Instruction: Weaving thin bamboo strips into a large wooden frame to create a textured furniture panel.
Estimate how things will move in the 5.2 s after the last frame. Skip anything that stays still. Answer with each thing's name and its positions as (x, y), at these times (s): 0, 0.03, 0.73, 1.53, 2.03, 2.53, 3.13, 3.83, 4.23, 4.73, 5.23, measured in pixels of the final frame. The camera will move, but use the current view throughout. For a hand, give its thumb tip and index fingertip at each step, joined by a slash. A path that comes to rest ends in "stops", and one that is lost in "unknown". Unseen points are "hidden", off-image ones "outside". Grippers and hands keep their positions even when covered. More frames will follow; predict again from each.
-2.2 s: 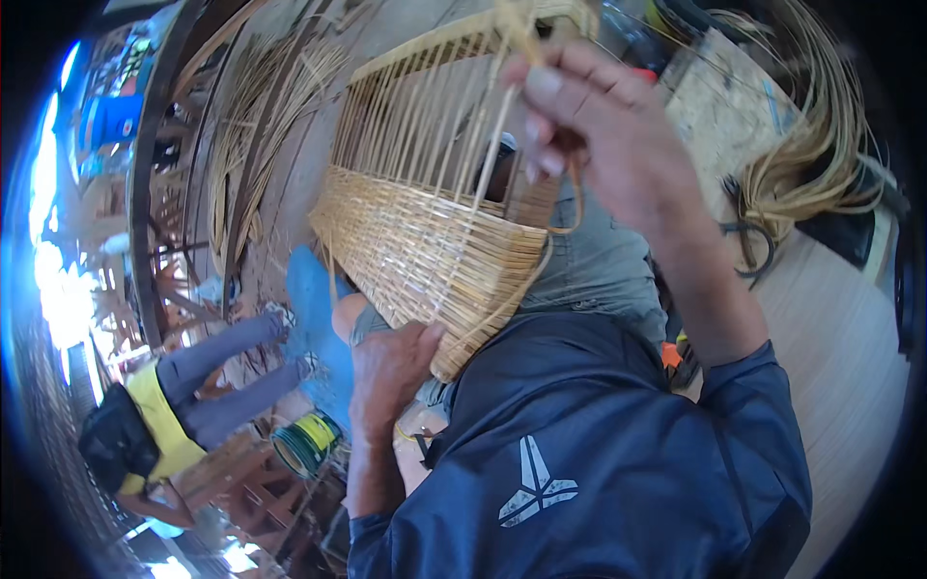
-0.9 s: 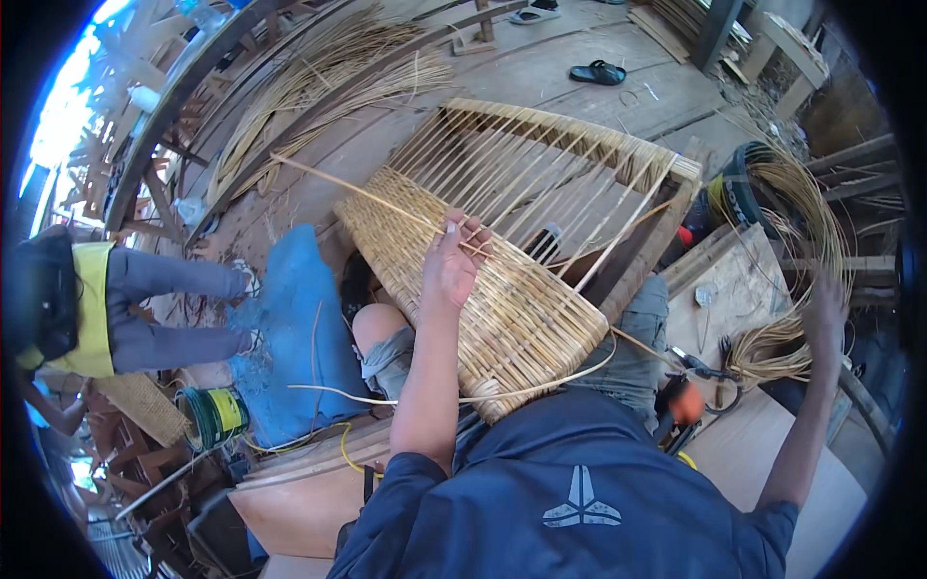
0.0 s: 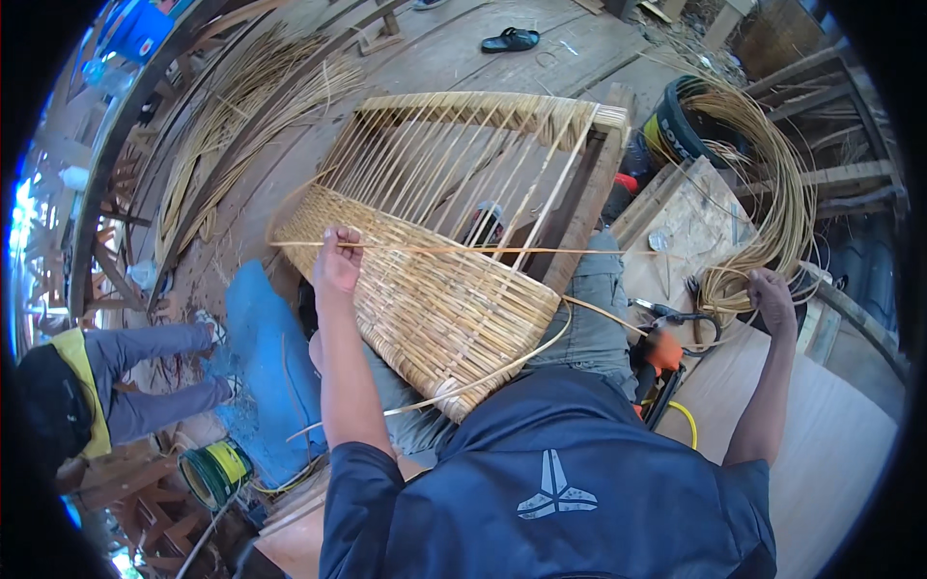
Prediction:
wooden frame panel with woven bamboo: (456, 243) (456, 243) (456, 243) (456, 243) (456, 243) (445, 230) (442, 227) (437, 229) (437, 229) (438, 225) (431, 226)
long thin bamboo strip: (536, 250) (542, 252) (546, 218) (545, 228) (564, 247) (565, 245) (550, 233) (517, 225) (525, 226) (511, 213) (502, 209)
left hand: (327, 229)/(338, 228) (329, 228)/(340, 227) (439, 200)/(441, 189) (489, 206)/(492, 207) (536, 215)/(542, 214) (494, 203)/(492, 188) (483, 195)/(472, 197) (454, 187)/(446, 191) (449, 191)/(438, 194) (429, 174)/(425, 182) (417, 175)/(419, 183)
right hand: (753, 268)/(747, 279) (752, 272)/(748, 284) (786, 257)/(791, 232) (605, 240)/(602, 209) (572, 256)/(572, 255) (581, 255)/(599, 272) (612, 279)/(618, 287) (578, 263)/(587, 269) (589, 262)/(594, 268) (589, 260)/(598, 265) (592, 257)/(599, 258)

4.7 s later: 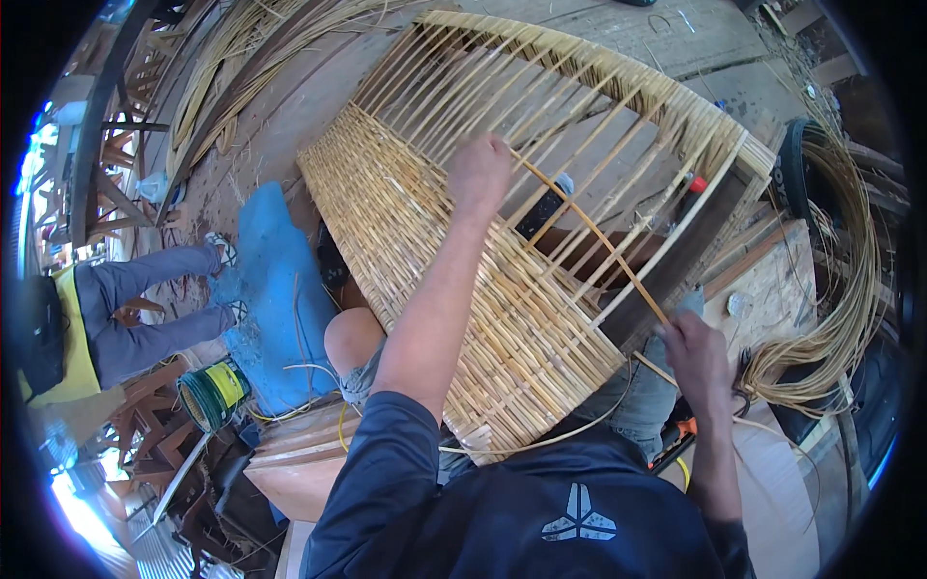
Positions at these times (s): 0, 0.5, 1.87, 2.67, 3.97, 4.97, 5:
wooden frame panel with woven bamboo: (507, 229) (493, 222) (489, 205) (489, 205) (486, 211) (507, 227) (507, 227)
long thin bamboo strip: (601, 236) (590, 224) (502, 164) (453, 162) (514, 176) (528, 190) (529, 192)
left hand: (502, 143)/(495, 149) (484, 135)/(485, 144) (241, 139)/(236, 142) (253, 150)/(246, 159) (457, 263)/(432, 217) (394, 161)/(397, 150) (393, 162)/(396, 151)
right hand: (672, 332)/(677, 338) (678, 334)/(683, 335) (730, 405)/(738, 377) (750, 402)/(756, 383) (745, 391)/(756, 371) (734, 405)/(742, 384) (733, 409)/(742, 387)

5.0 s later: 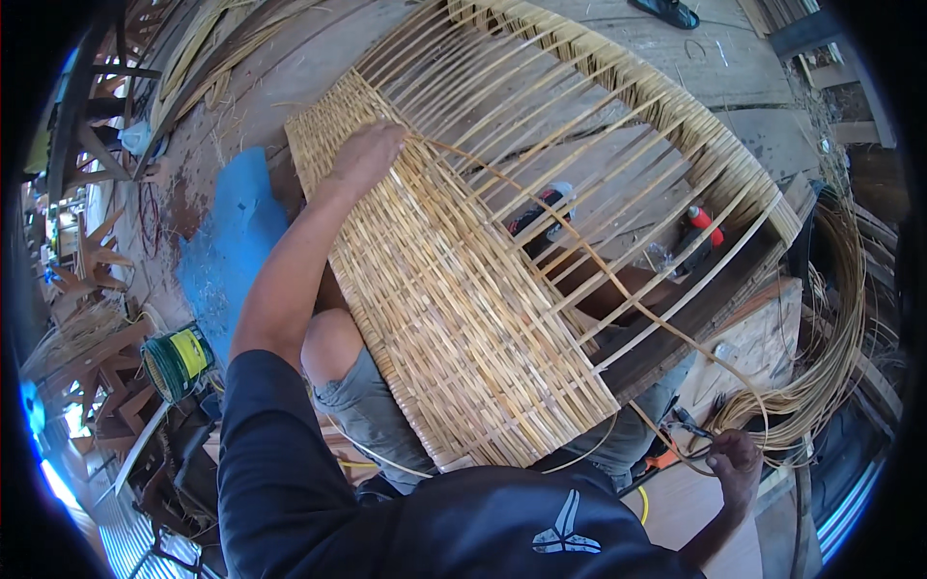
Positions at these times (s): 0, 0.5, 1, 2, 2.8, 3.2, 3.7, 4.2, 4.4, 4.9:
wooden frame panel with woven bamboo: (514, 239) (514, 239) (530, 265) (535, 261) (540, 270) (536, 261) (522, 263) (513, 253) (508, 236) (459, 282)
long thin bamboo strip: (550, 211) (519, 193) (562, 229) (697, 390) (710, 400) (710, 390) (694, 370) (611, 415) stops
left hand: (397, 143)/(402, 131) (324, 115)/(329, 97) (403, 133)/(400, 129) (595, 337)/(610, 321) (610, 388)/(586, 374) (612, 387)/(588, 374) (613, 387)/(592, 373) (317, 225)/(329, 223) (331, 228)/(357, 215) (276, 322)/(296, 300)
right hand: (708, 461)/(719, 441) (673, 442)/(676, 409) (666, 445)/(666, 424) (632, 399)/(613, 398) (631, 383)/(621, 389) (613, 409)/(645, 372) (605, 417)/(636, 378) (702, 354)/(722, 329) (670, 318)/(710, 301) (634, 259)/(663, 238)

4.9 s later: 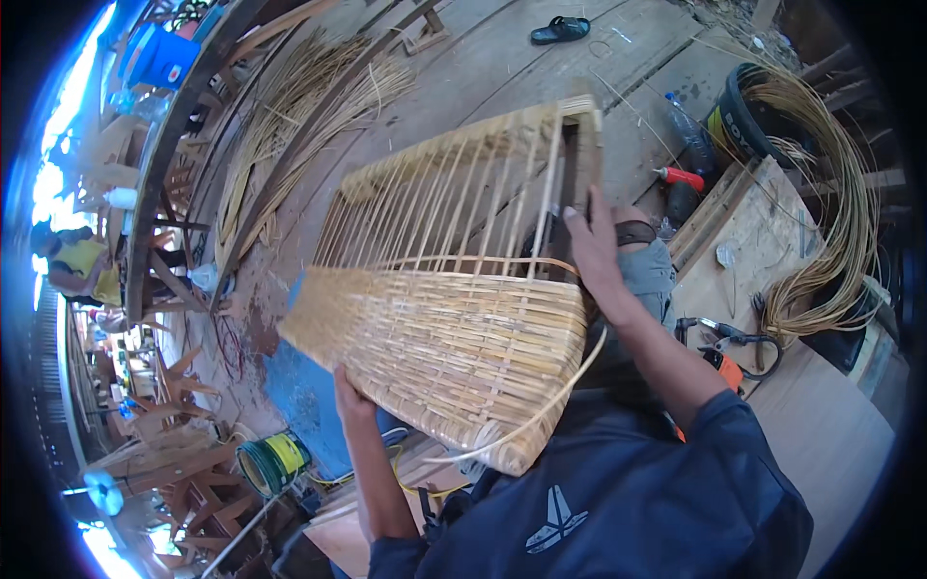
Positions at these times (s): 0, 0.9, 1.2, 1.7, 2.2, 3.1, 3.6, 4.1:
wooden frame panel with woven bamboo: (456, 282) (452, 287) (425, 282) (446, 290) (462, 287) (468, 299) (468, 302) (477, 301)
long thin bamboo strip: (463, 259) (463, 259) (463, 259) (406, 243) (441, 223) (429, 231) (464, 239) (472, 245)
hammer with dark wrapped handle: hidden hidden (708, 413) (737, 339) (592, 225) (586, 231) (612, 265) (605, 267)
left hand: (342, 361)/(358, 347) (387, 378)/(404, 375) (395, 358)/(395, 373) (368, 308)/(364, 303) (367, 301)/(355, 316) (342, 299)/(337, 303) (337, 308)/(331, 310) (341, 308)/(338, 311)
right hand: (571, 212)/(593, 189) (689, 353)/(689, 361) (710, 343)/(716, 342) (761, 207)/(749, 203) (575, 203)/(577, 202) (566, 218)/(568, 215) (605, 219)/(597, 230) (598, 226)/(591, 238)

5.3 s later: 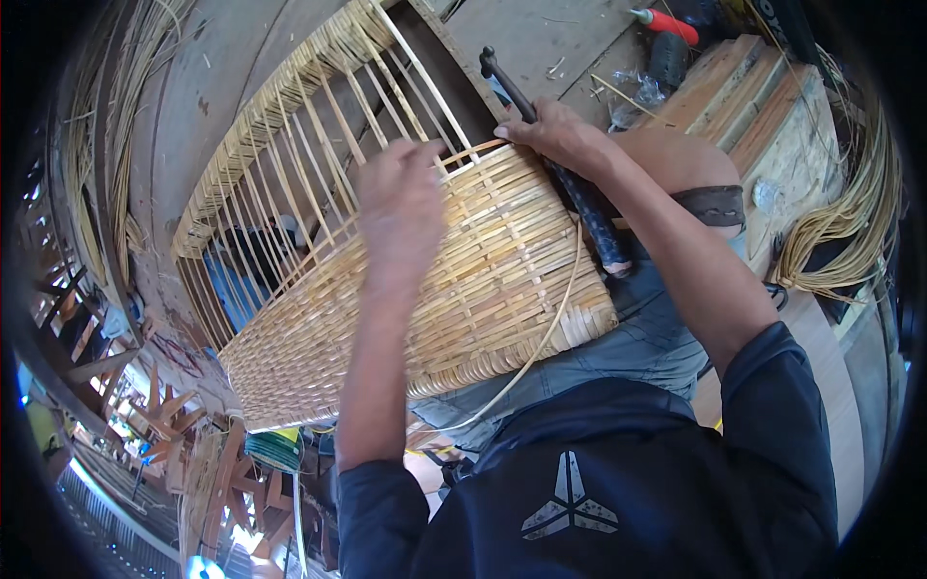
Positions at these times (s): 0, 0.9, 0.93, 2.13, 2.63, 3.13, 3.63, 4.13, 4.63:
wooden frame panel with woven bamboo: (391, 232) (423, 204) (426, 200) (438, 183) (442, 166) (388, 194) (368, 230) (378, 195) (380, 190)
long thin bamboo strip: (340, 234) (393, 205) (395, 203) (399, 187) (402, 183) (351, 208) (335, 230) (345, 193) (347, 190)
hammer with dark wrapped handle: (553, 162) (612, 232) (612, 235) (622, 235) (611, 246) (680, 199) (760, 343) (719, 358) (706, 377)
left hand: (426, 182)/(434, 154) (505, 202)/(490, 161) (505, 203)/(489, 159) (490, 167)/(493, 151) (486, 172)/(488, 156) (499, 201)/(487, 165) (289, 304)/(272, 293) (256, 299)/(251, 318) (230, 295)/(236, 298)
right hand: (500, 129)/(533, 125) (587, 170)/(585, 195) (585, 175)/(582, 199) (601, 174)/(587, 178) (585, 189)/(582, 186) (656, 137)/(640, 118) (777, 287)/(773, 266) (749, 332)/(751, 334) (733, 283)/(741, 273)

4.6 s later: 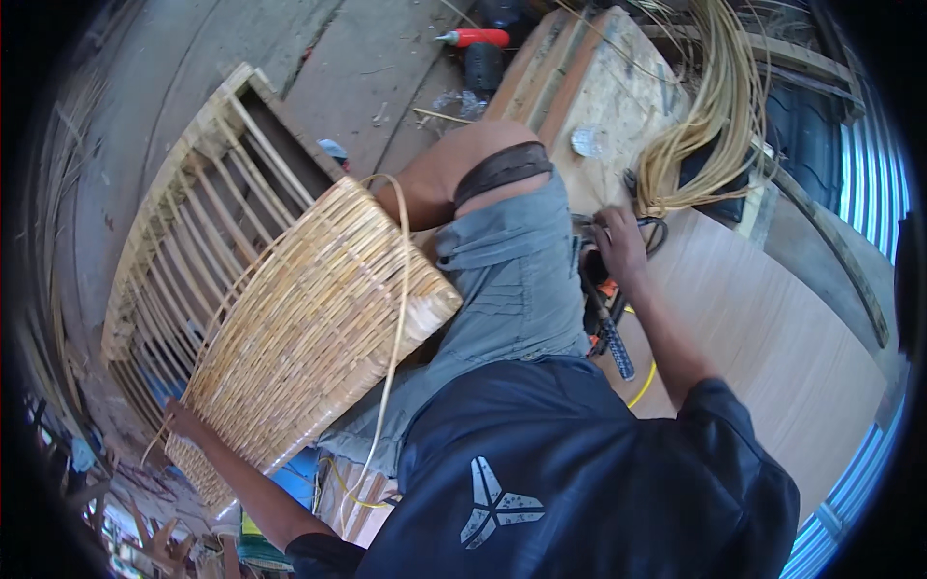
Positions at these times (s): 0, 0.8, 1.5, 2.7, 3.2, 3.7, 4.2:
wooden frame panel with woven bamboo: (268, 275) (246, 320) (242, 322) (240, 331) (242, 330) (237, 308) (247, 280)
long thin bamboo strip: (239, 282) (233, 305) (234, 300) (221, 332) (226, 330) stops
metal cutting pliers: (591, 221) (530, 244) outside (190, 277) (202, 196) (269, 165) (325, 123)
left hand: (166, 405)/(173, 408) (192, 375)/(178, 374) (190, 368)/(184, 365) (189, 369)/(185, 366) (187, 381)/(175, 394) (286, 287)/(255, 271) (325, 238)/(283, 218)
right hand: (594, 233)/(598, 222) (548, 204)/(529, 184) (271, 25)/(267, 31) (189, 256)/(201, 261) (203, 173)/(214, 185) (270, 148)/(290, 159) (326, 110)/(349, 126)

